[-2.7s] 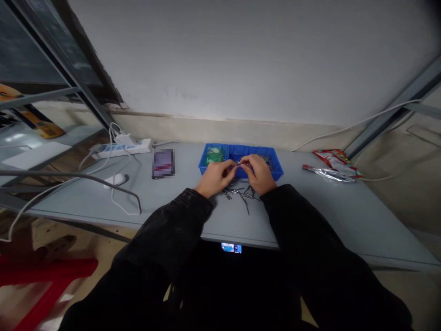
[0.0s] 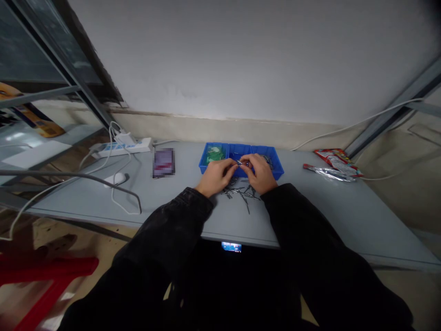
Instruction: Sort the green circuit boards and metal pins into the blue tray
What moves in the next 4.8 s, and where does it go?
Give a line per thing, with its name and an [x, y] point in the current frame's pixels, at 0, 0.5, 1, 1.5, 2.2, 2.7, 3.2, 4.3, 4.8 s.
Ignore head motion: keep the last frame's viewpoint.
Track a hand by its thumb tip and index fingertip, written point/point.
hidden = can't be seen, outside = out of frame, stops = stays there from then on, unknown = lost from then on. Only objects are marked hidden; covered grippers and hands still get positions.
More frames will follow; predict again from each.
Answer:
small metal pin: [238, 163] [239, 163] [254, 155] hidden hidden hidden hidden hidden hidden
small metal pin: hidden hidden hidden hidden [241, 187] [239, 166] stops
left hand: [238, 167]/[238, 169] [237, 166]/[237, 169] [234, 161]/[233, 164] [241, 191]/[242, 192] [241, 190]/[241, 192] [239, 170]/[238, 170] [238, 166]/[237, 170] [239, 169]/[239, 172] [236, 165]/[236, 166]
right hand: [242, 165]/[241, 165] [242, 165]/[241, 166] [256, 154]/[252, 156] [255, 158]/[251, 154] [252, 159]/[249, 157] [242, 164]/[247, 173] [242, 165]/[239, 169] [242, 163]/[243, 171] [245, 162]/[244, 166]

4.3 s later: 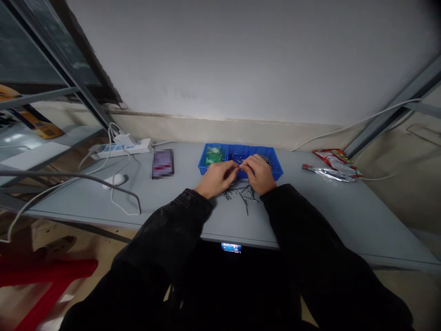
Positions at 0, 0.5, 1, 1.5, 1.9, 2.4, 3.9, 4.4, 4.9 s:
small metal pin: [239, 166] [239, 166] [238, 164] [251, 154] hidden hidden hidden hidden hidden
small metal pin: hidden hidden hidden hidden hidden [243, 176] [238, 165] stops
left hand: [238, 170]/[238, 172] [235, 166]/[235, 167] [233, 164]/[233, 167] [237, 171]/[237, 172] [242, 196]/[244, 196] [242, 179]/[243, 178] [237, 168]/[238, 170] [237, 171]/[238, 175] [236, 170]/[236, 174]
right hand: [242, 164]/[243, 172] [244, 163]/[244, 167] [244, 162]/[243, 167] [255, 155]/[250, 157] [251, 157]/[248, 158] [249, 159]/[246, 161] [241, 165]/[237, 168] [240, 166]/[241, 175] [240, 166]/[238, 171]

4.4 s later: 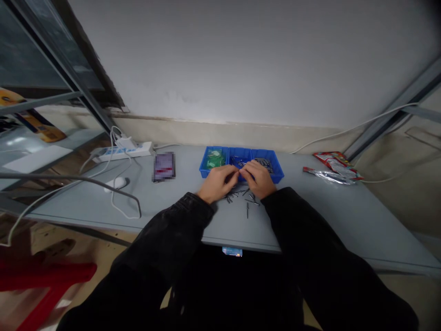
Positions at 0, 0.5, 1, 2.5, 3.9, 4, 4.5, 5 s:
small metal pin: hidden hidden hidden hidden hidden hidden [242, 188] [241, 170]
left hand: [239, 174]/[239, 178] [237, 173]/[238, 177] [237, 173]/[238, 177] [238, 173]/[239, 176] [244, 187]/[244, 188] [244, 191]/[243, 191] [241, 189]/[241, 189] [241, 174]/[238, 174]
right hand: [242, 170]/[243, 178] [241, 169]/[239, 174] [242, 169]/[240, 173] [242, 169]/[242, 172] [253, 159]/[253, 156] [253, 159]/[252, 158] [248, 162]/[248, 163] [243, 169]/[243, 176]

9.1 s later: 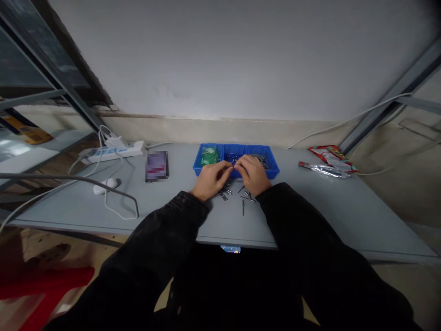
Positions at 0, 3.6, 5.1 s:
left hand: [233, 169]/[232, 171] [249, 200]/[250, 184] [229, 164]/[232, 161]
right hand: [235, 165]/[236, 171] [255, 114]/[256, 145] [236, 162]/[233, 162]

